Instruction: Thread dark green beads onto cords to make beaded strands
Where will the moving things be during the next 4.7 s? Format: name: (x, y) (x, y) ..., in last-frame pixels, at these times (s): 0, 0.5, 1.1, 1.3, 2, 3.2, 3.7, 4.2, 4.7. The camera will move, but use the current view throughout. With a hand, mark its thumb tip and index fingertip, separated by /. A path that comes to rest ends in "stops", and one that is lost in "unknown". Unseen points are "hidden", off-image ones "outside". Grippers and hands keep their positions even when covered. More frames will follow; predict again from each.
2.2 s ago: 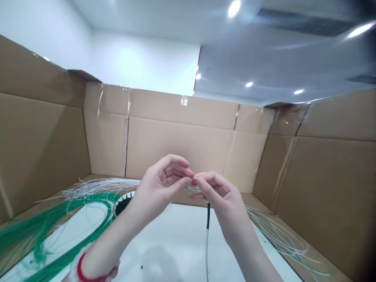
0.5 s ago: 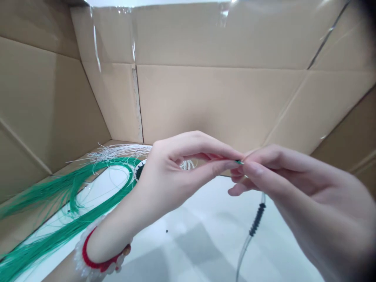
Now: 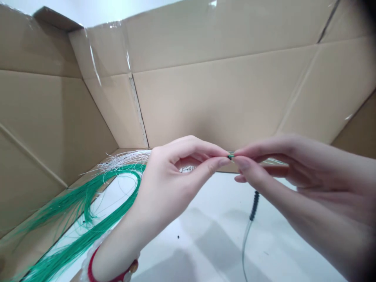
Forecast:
cord strung with dark green beads: (266, 223) (266, 219) (270, 222) (270, 227) (281, 232) (252, 235) (258, 238) (245, 270) (227, 274)
dark green bead: (230, 157) (229, 152) (232, 153) (235, 155) (233, 157) (233, 189) (242, 196) hidden hidden
left hand: (229, 157)/(233, 166) (226, 156)/(231, 160) (235, 157)/(238, 159) (237, 159)/(243, 163) (225, 162)/(237, 164) (230, 187)/(231, 198) (234, 194)/(237, 205) (216, 207)/(220, 218) (204, 226)/(204, 231)

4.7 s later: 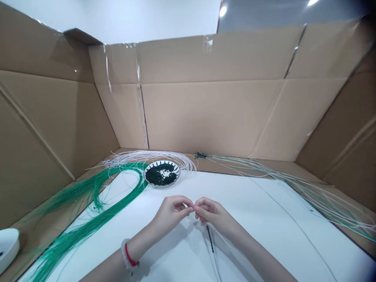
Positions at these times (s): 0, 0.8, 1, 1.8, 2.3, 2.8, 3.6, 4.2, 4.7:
cord strung with dark green beads: (210, 238) (218, 243) (219, 242) (220, 220) (219, 222) (219, 223) (217, 221) stops
dark green bead: (177, 219) (176, 220) (175, 219) (192, 209) (195, 211) stops
left hand: (196, 208)/(196, 212) (180, 230)/(186, 210) (177, 225)/(180, 221) (194, 209)/(188, 193) (199, 217)/(192, 198) (199, 217)/(192, 198) (199, 215)/(194, 202) (200, 217)/(195, 204) (197, 212)/(196, 207)
right hand: (190, 204)/(195, 212) (194, 208)/(202, 217) (197, 207)/(202, 217) (202, 213)/(204, 223) (205, 219)/(211, 229) (204, 220)/(210, 228) (204, 218)/(205, 223) (203, 218)/(206, 225) (200, 217)/(200, 222)

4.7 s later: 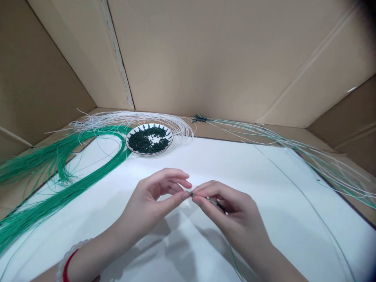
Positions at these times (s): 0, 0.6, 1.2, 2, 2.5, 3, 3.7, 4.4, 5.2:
cord strung with dark green beads: (217, 205) (190, 199) (204, 224) (248, 217) (214, 194) (202, 197) (194, 188) (212, 203) (217, 212)
left hand: (190, 193)/(190, 187) (169, 179)/(167, 179) outside (225, 214)/(224, 223) (208, 199)/(203, 206) (206, 201)/(198, 208) (181, 192)/(177, 204) (191, 201)/(189, 225) (196, 208)/(177, 243)
right hand: (194, 199)/(194, 206) (206, 175)/(200, 180) (266, 281)/outside (304, 229)/(292, 239) (283, 197)/(275, 202) (213, 198)/(207, 210) (222, 187)/(218, 198) (222, 211)/(219, 204) (228, 217)/(229, 220)

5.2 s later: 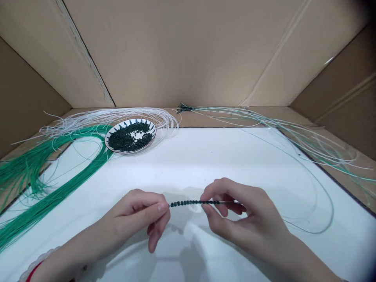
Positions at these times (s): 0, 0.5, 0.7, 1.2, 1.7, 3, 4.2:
cord strung with dark green beads: (194, 203) (194, 210) (191, 212) (188, 217) (186, 218) (189, 209) (190, 201)
left hand: (171, 203)/(155, 240) (181, 226)/(178, 211) (179, 216)/(181, 216) (170, 219)/(177, 226) (171, 222)/(174, 224) (182, 221)/(180, 225) (176, 211)/(178, 208)
right hand: (206, 206)/(205, 209) (208, 211)/(209, 217) (202, 214)/(202, 218) (201, 221)/(198, 223) (198, 220)/(197, 224) (195, 200)/(202, 205) (202, 194)/(204, 193)

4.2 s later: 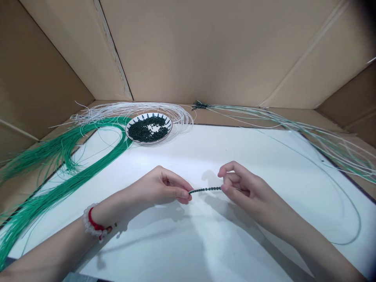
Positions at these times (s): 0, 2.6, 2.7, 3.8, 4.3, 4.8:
cord strung with dark green beads: (206, 190) (207, 105) (207, 105) hidden hidden hidden
left hand: (192, 197)/(194, 195) (211, 96)/(211, 90) unknown
right hand: (218, 185)/(220, 184) (294, 105)/(298, 101) unknown

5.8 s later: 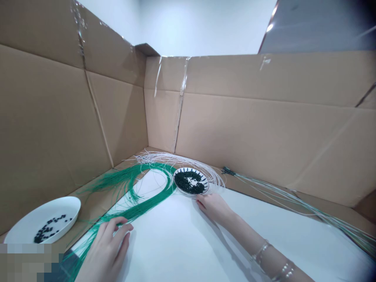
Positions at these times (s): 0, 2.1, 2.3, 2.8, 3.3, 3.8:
single thin green cord: hidden (103, 242) (132, 209) (138, 191) (166, 192) (167, 195)
left hand: (125, 234)/(132, 230) (99, 247)/(107, 247) (129, 214)/(135, 211) (144, 188)/(141, 189) (172, 187)/(167, 191) (171, 193)/(167, 198)

